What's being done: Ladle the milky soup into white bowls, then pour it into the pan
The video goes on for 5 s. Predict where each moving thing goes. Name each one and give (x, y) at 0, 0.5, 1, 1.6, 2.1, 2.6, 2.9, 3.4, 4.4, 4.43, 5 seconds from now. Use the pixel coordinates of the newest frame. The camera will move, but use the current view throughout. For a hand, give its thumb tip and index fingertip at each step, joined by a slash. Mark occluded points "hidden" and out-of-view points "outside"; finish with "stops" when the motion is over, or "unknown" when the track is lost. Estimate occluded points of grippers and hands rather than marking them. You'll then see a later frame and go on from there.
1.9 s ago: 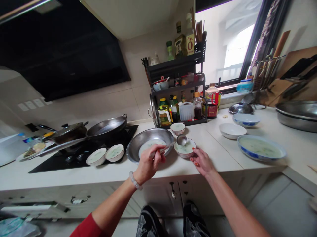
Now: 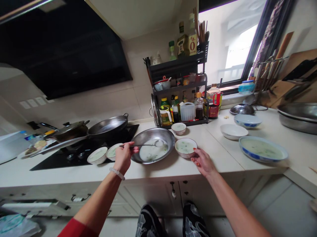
metal ladle with dark handle: (145, 145) (145, 145) (145, 144) (164, 139) (171, 144) (146, 140) (139, 146) (144, 148) (144, 146) stops
left hand: (131, 143)/(134, 143) (130, 143)/(134, 142) (131, 143)/(134, 142) (150, 137)/(153, 136) (161, 148)/(165, 147) (137, 141)/(139, 139) (132, 147)/(134, 146) (131, 147)/(133, 145) (131, 144)/(134, 143) stops

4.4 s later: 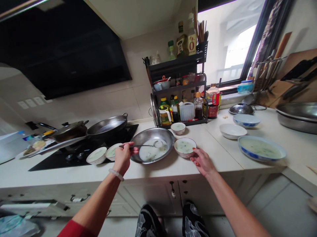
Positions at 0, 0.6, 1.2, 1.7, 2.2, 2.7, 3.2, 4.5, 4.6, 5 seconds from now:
metal ladle with dark handle: (144, 145) (144, 145) (150, 140) (171, 144) (157, 140) (145, 148) (143, 148) (143, 146) (143, 146) (150, 140)
left hand: (131, 144)/(133, 143) (131, 144)/(134, 143) (136, 139)/(139, 137) (160, 149)/(165, 147) (143, 142)/(146, 140) (140, 148)/(142, 148) (131, 147)/(133, 145) (130, 146)/(132, 144) (130, 145)/(132, 144) (135, 139)/(138, 138)

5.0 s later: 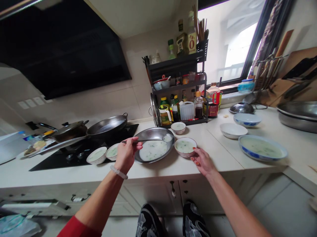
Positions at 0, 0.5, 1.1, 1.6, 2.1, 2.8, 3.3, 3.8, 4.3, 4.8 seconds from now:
metal ladle with dark handle: (150, 140) (167, 140) (165, 142) (146, 144) (150, 148) (144, 145) (144, 145) (155, 138) (171, 148) (140, 144)
left hand: (135, 139)/(138, 138) (158, 139)/(160, 139) (153, 142)/(155, 142) (137, 143)/(139, 143) (140, 146)/(142, 145) (131, 145)/(134, 144) (131, 143)/(134, 142) (140, 138)/(143, 136) (161, 154)/(167, 152) (130, 145)/(133, 143)

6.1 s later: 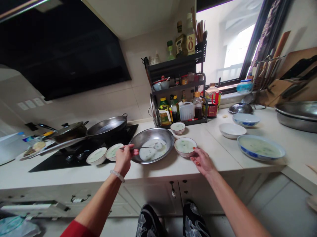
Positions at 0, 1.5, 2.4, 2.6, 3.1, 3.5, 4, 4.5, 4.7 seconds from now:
metal ladle with dark handle: (144, 147) (159, 138) (154, 140) (145, 144) (149, 147) (144, 146) (143, 146) (147, 141) (155, 139)
left hand: (130, 146)/(133, 145) (144, 137)/(147, 136) (140, 140)/(143, 139) (136, 144)/(139, 143) (136, 147)/(139, 145) (130, 146)/(133, 144) (130, 146)/(133, 144) (132, 141)/(136, 139) (140, 140)/(143, 137)

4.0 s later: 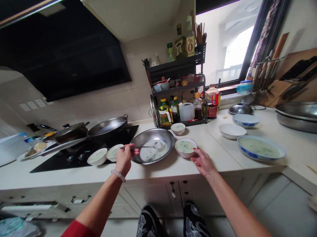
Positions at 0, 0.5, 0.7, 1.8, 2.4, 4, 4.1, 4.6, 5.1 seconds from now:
metal ladle with dark handle: (144, 147) (147, 142) (155, 139) (140, 149) (132, 157) hidden hidden hidden hidden
small white soup bowl: (186, 148) (186, 147) (186, 147) (186, 147) (194, 142) (195, 127) stops
wide empty white bowl: (233, 132) (233, 132) (233, 132) (233, 132) (233, 132) (233, 132) (233, 132) (234, 130) (225, 131)
left hand: (131, 146)/(133, 145) (133, 141)/(136, 140) (141, 140)/(143, 138) (126, 152)/(129, 149) (116, 164)/(120, 160) unknown
right hand: (193, 149)/(194, 150) (193, 148)/(194, 150) (193, 148)/(195, 150) (192, 148)/(194, 150) (199, 143)/(201, 142) (201, 124)/(201, 125) (202, 125)/(202, 126) (226, 126)/(227, 127) (224, 130)/(228, 130)

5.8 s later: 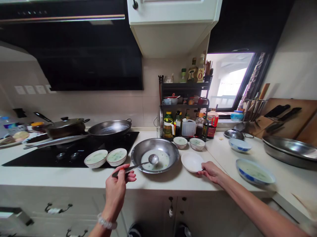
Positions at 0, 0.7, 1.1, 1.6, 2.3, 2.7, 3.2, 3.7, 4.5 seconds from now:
metal ladle with dark handle: (139, 165) (150, 172) (155, 172) (169, 168) (172, 167) (176, 169) (169, 154) (170, 165) (188, 162)
left hand: (126, 167)/(128, 166) (146, 169)/(147, 170) (158, 174)/(157, 165) (133, 168)/(135, 171) (144, 166)/(143, 162) (141, 166)/(138, 160) (141, 167)/(138, 159) (143, 168)/(139, 159) (147, 168)/(143, 158)
right hand: (200, 168)/(196, 163) (179, 175)/(176, 165) (155, 178)/(151, 171) (167, 164)/(168, 169) (177, 171)/(173, 168) (183, 171)/(177, 167) (173, 158)/(168, 155) (178, 167)/(171, 166) (194, 157)/(193, 159)

